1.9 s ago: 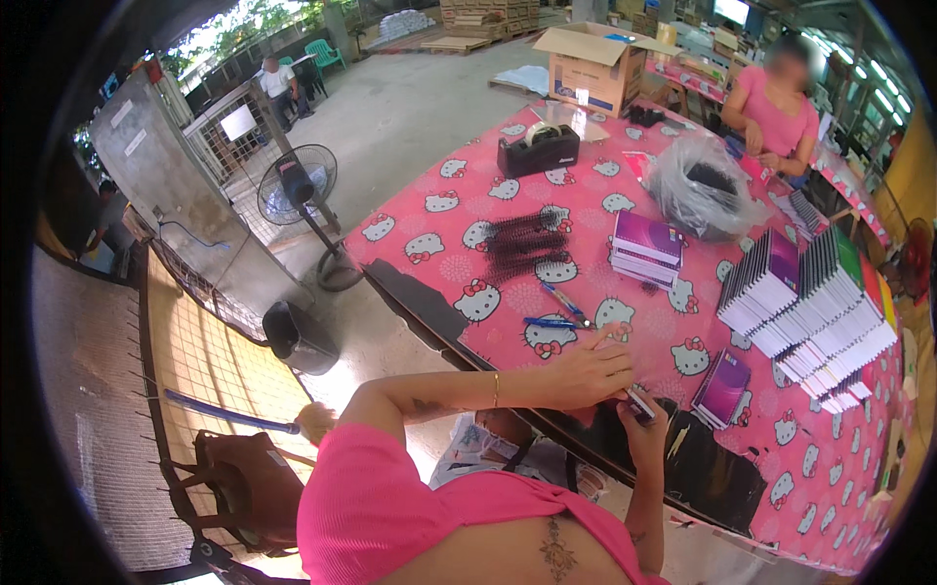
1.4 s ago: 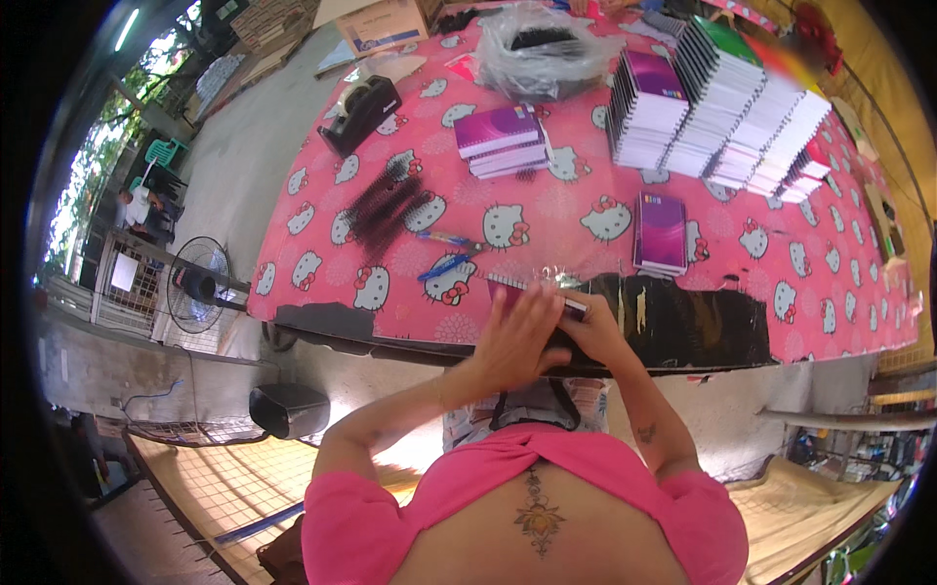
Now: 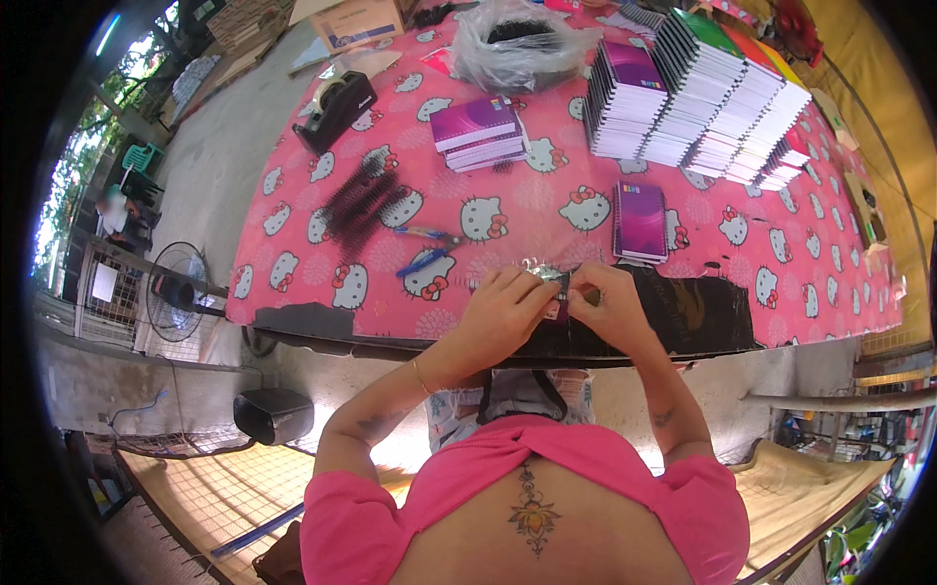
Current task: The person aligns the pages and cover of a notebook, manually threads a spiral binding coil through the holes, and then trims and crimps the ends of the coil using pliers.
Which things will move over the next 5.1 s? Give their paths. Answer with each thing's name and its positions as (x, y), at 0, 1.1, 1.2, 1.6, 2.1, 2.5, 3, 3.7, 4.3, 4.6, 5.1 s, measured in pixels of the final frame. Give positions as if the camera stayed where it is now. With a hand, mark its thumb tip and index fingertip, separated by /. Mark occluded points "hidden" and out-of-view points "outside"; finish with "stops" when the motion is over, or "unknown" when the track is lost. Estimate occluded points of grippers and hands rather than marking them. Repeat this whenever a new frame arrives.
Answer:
purple notebook: (545, 297) (568, 266) (570, 265) (568, 265) (568, 257) (639, 208) (631, 211) (637, 218) stops
purple notebook: (473, 121) (473, 121) (473, 121) (473, 121) (473, 121) (473, 121) (459, 118) (565, 281) (558, 275) stops
blue-handled pliers: (432, 247) (512, 275) (513, 273) (511, 275) (481, 274) (468, 278) stops
black spiral binding coil: (548, 278) (543, 274) (545, 274) (544, 275) (550, 269) (639, 206) (608, 210) (613, 216) stops
left hand: (546, 308)/(554, 289) (510, 254)/(517, 272) (510, 255)/(516, 272) (508, 254)/(513, 273) (478, 264)/(481, 247) (489, 204)/(488, 195) (464, 145)/(464, 124) (388, 207)/(379, 198) (488, 251)/(490, 230) (493, 258)/(495, 239) (489, 258)/(496, 245)
right hand: (569, 295)/(573, 286) (564, 314)/(556, 288) (563, 315)/(555, 288) (563, 314)/(555, 288) (583, 296)/(571, 273) (673, 222)/(671, 203) (609, 252)/(615, 226) (575, 289)/(580, 267) (568, 287)/(564, 267) stops

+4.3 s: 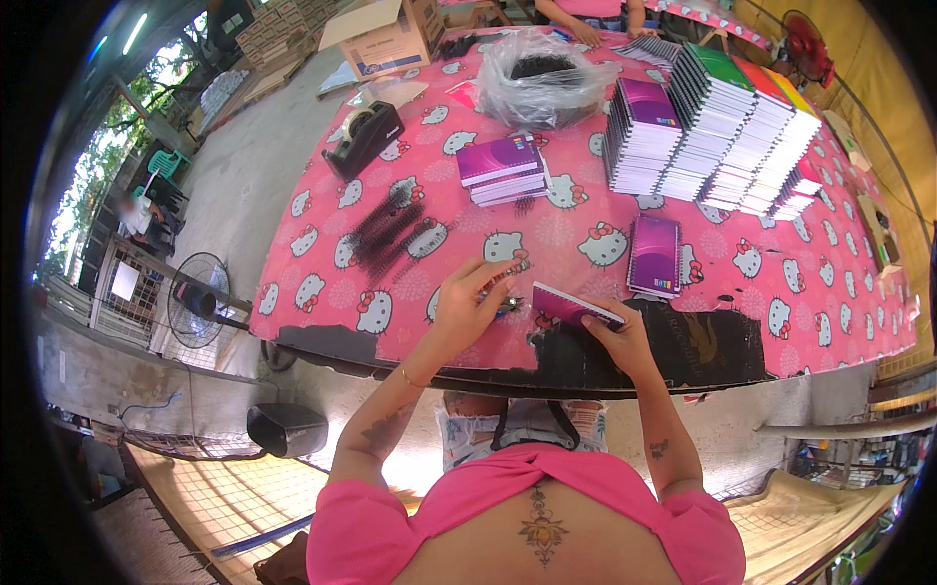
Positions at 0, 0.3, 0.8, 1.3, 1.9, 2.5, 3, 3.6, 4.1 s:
purple notebook: (575, 309) (576, 309) (575, 310) (576, 308) (576, 315) (581, 321) (574, 329) (568, 327) (573, 320)
black spiral binding coil: (499, 276) (506, 282) (505, 291) (509, 286) (534, 291) (542, 288) (544, 297) (538, 296) (550, 290)
left hand: (509, 284)/(512, 264) (514, 291)/(516, 273) (510, 290)/(517, 279) (520, 288)/(523, 273) (531, 299)/(538, 283) (545, 303)/(546, 283) (550, 313)/(547, 300) (545, 314)/(539, 298) (568, 328)/(554, 264)

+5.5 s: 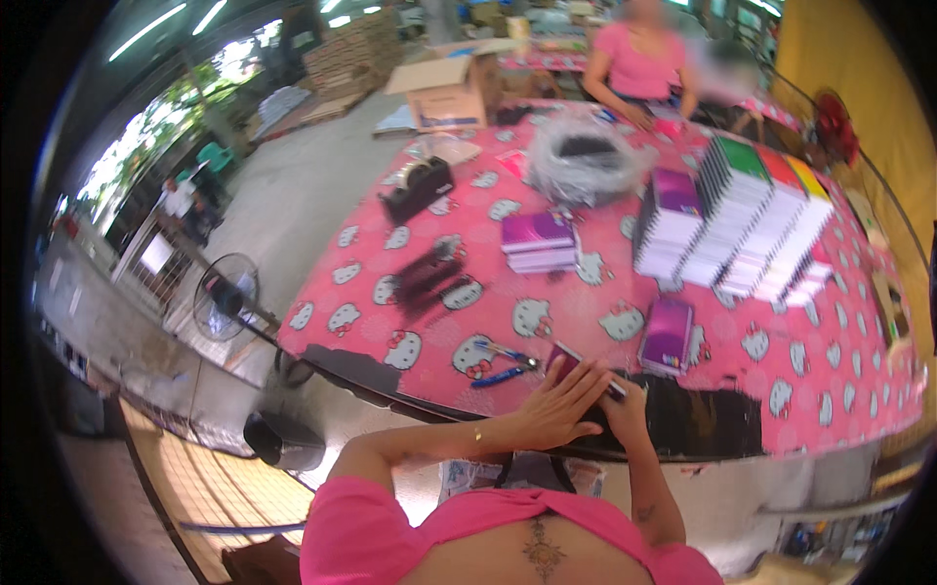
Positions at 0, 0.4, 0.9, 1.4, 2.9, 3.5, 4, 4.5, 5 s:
purple notebook: (584, 379) (576, 376) (594, 387) (598, 385) (596, 372) (595, 371) (593, 367) (602, 369) (631, 368)
blue-handled pliers: (508, 364) (508, 364) (508, 364) (508, 364) (546, 369) (542, 372) (510, 352) stops
black spiral binding coil: (583, 364) (575, 364) (595, 376) (603, 376) (571, 371) (572, 378) (566, 375) (573, 379) (621, 369)
left hand: (598, 429)/(602, 374) (601, 426)/(603, 368) (598, 389)/(604, 379) (597, 398)/(606, 383) (545, 356)/(550, 372) (543, 356)/(548, 372) (519, 366)/(527, 350) (553, 305)/(563, 290) (582, 360)/(595, 326)
right hand: (592, 391)/(593, 374) (586, 395)/(587, 375) (608, 400)/(610, 379) (621, 392)/(626, 388) (590, 416)/(584, 394) (590, 418)/(583, 395) (580, 420)/(578, 396) (583, 418)/(582, 392) (640, 399)/(643, 379)

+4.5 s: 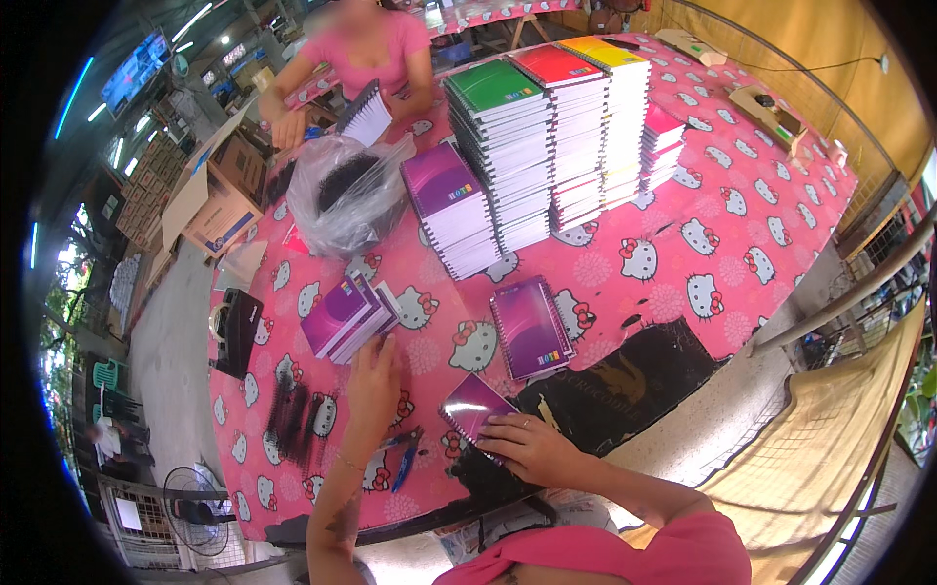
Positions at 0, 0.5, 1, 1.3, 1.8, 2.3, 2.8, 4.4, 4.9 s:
purple notebook: (482, 414) (502, 413) (534, 343) (555, 337) (519, 367) stops
purple notebook: (337, 313) (337, 313) (337, 313) (328, 315) (478, 419) (472, 418) (471, 416) (485, 435) (477, 425)
black spiral binding coil: (466, 433) (499, 405) (538, 324) (536, 336) (517, 345) (517, 345) (517, 345) hidden hidden
black spiral binding coil: hidden hidden hidden hidden hidden (379, 431) (399, 434) (464, 436) (469, 428)
left hand: (399, 372)/(398, 352) (454, 423)/(443, 381) (349, 330)/(333, 307) (333, 342)/(329, 326) (431, 421)/(428, 403) (383, 431)/(379, 414) (411, 433)/(407, 420) (494, 441)/(443, 396) (524, 473)/(487, 425)
right hand: (503, 459)/(481, 442) (539, 423)/(526, 405) (592, 325)/(584, 301) (552, 294)/(551, 264) (500, 409)/(488, 376) (488, 421)/(477, 406) (486, 422)/(474, 406) (487, 441)/(478, 426) (495, 429)/(486, 416)

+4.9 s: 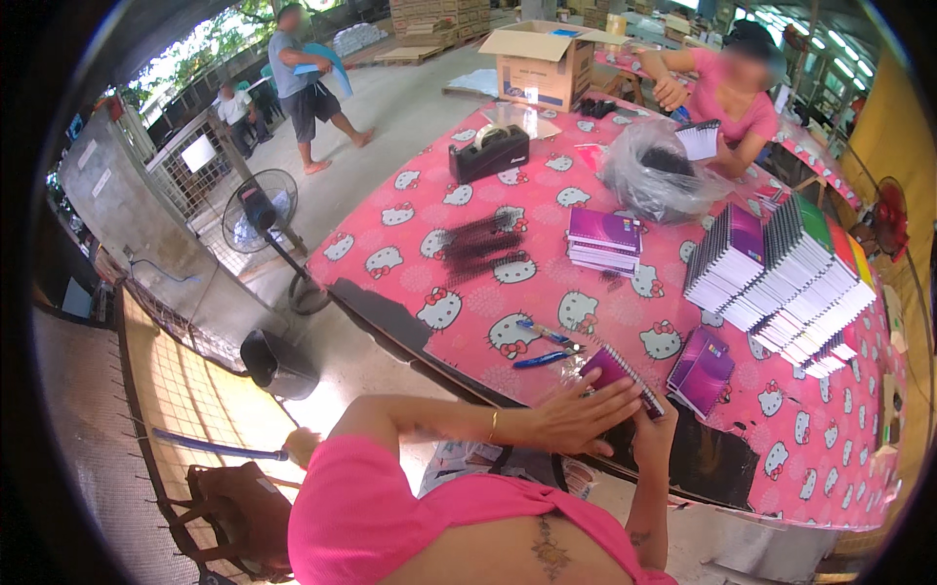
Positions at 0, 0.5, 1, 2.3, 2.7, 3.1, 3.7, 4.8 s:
purple notebook: (621, 383) (612, 380) (619, 376) (604, 375) (597, 371) (597, 371) (599, 373) (620, 392)
left hand: (622, 440)/(646, 386) (616, 440)/(642, 390) (633, 422)/(657, 376) (631, 389)/(638, 373) (631, 385)/(634, 371) (631, 388)/(635, 373) (633, 390)/(634, 377) (616, 404)/(635, 390)

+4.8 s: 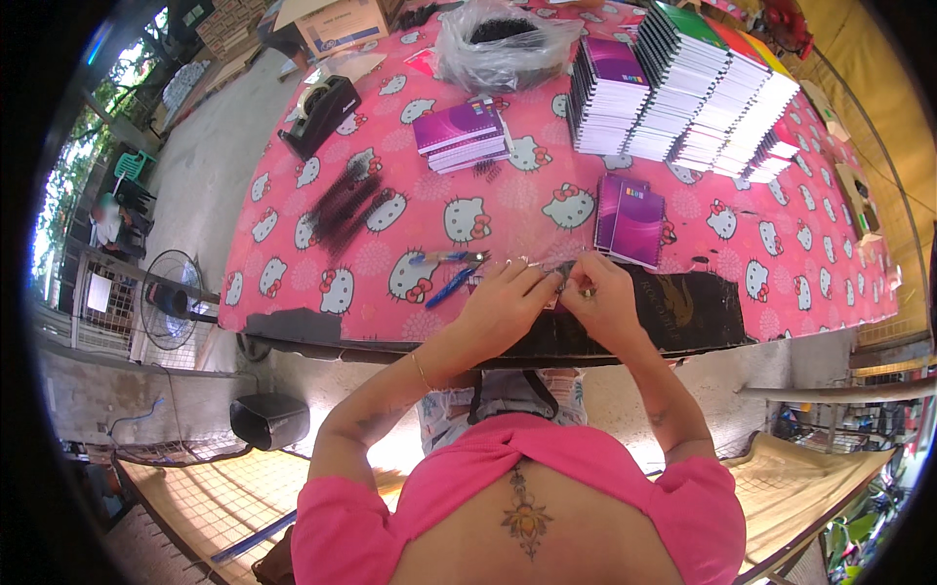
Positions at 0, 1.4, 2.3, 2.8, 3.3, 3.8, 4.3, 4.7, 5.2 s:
purple notebook: (545, 287) (560, 273) (559, 274) (561, 273) (627, 222) (631, 202) stops
purple notebook: (455, 124) (455, 124) (455, 124) (455, 124) (455, 124) (451, 124) (567, 276) (553, 285) (554, 284)
blue-handled pliers: (455, 271) (497, 286) (494, 284) (478, 268) (457, 274) stops
black spiral binding coil: (550, 271) (532, 277) (536, 285) (540, 284) (619, 222) (607, 203) stops
black spiral binding coil: hidden hidden hidden hidden hidden hidden hidden (355, 200) (444, 203)
left hand: (547, 301)/(558, 279) (499, 260)/(509, 275) (495, 255)/(500, 273) (486, 276)/(485, 261) (473, 192)/(482, 174) (459, 141)/(459, 125) (528, 262)/(533, 246) (380, 203)/(374, 192) (454, 205)/(446, 189)
right hand: (563, 285)/(567, 279) (566, 323)/(557, 296) (568, 321)/(558, 295) (568, 321)/(558, 295) (635, 273)/(637, 243) (616, 244)/(619, 214) (573, 287)/(587, 259) (561, 293)/(562, 278) (560, 296)/(559, 281)

